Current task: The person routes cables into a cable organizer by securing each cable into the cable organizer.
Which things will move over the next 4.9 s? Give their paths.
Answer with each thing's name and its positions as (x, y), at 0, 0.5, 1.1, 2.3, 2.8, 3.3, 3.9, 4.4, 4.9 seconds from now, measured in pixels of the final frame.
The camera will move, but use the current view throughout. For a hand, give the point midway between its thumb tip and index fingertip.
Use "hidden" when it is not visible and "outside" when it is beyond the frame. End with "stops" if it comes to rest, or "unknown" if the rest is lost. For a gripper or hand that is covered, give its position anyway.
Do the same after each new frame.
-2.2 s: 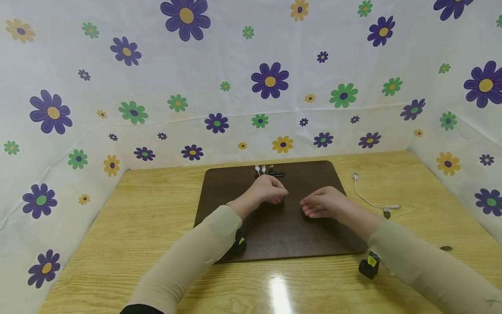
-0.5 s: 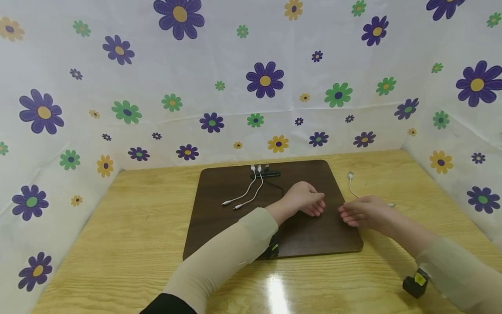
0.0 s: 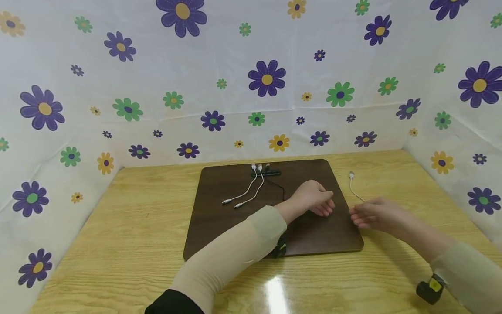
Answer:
left hand: (320, 199) (331, 205) (342, 209) (358, 213) (364, 217) stops
right hand: (336, 207) (348, 211) (360, 214) (382, 219) (388, 224) (390, 228) (386, 231) (384, 233) (380, 233)

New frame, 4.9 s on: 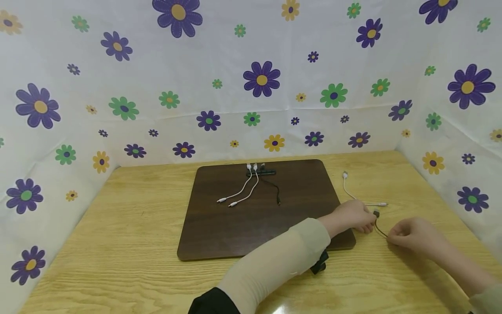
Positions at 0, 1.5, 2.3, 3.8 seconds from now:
black USB cable: (387, 236) (379, 231) (375, 226) (349, 219)
left hand: (357, 219) (359, 215) (354, 210) (326, 200)
right hand: (373, 232) (365, 232) (360, 226) (337, 220)

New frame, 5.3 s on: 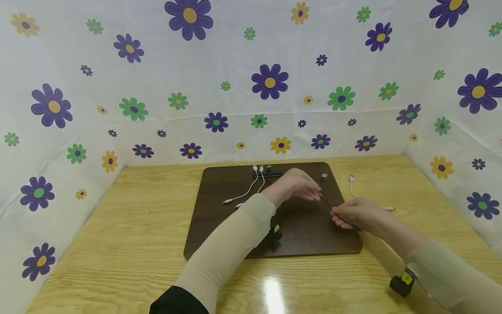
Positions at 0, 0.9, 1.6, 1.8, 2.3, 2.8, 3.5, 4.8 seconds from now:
black USB cable: (330, 207) (315, 198) (304, 193) (301, 191) (297, 189) (292, 186) (288, 186) (286, 184)
left hand: (309, 188) (295, 182) (282, 179) (280, 178) (275, 177) (270, 175) (266, 174) (265, 174)
right hand: (318, 210) (305, 201) (294, 196) (293, 194) (288, 193) (285, 188) (281, 187) (280, 185)

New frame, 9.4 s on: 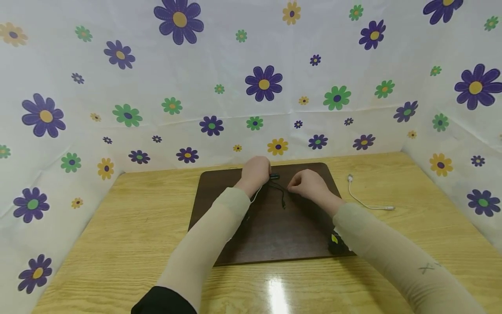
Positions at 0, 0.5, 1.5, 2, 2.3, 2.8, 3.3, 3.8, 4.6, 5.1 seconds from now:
black USB cable: (284, 188) (286, 190) (296, 196) (284, 193) stops
left hand: (255, 173) (256, 179) (282, 190) (295, 191) (304, 193) (311, 197) (319, 199) (325, 194) (332, 191) (331, 192)
right hand: (279, 187) (284, 184) (300, 191) (309, 195) (316, 196) (326, 200) (334, 201) unknown

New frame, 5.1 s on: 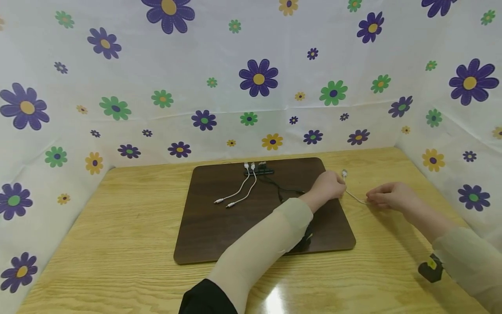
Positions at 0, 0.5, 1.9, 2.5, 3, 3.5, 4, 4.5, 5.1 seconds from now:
white USB cable: (357, 199) (356, 197) (359, 214) (343, 220) (337, 222) (327, 218) (325, 214) (321, 209) (316, 207)
left hand: (325, 188) (331, 187) (327, 183) (323, 184) (317, 186) (308, 184) (305, 182) (302, 180) (296, 177)
right hand: (354, 193) (350, 197) (342, 198) (332, 203) (328, 203) (326, 202) (324, 201) (322, 201) (316, 197)

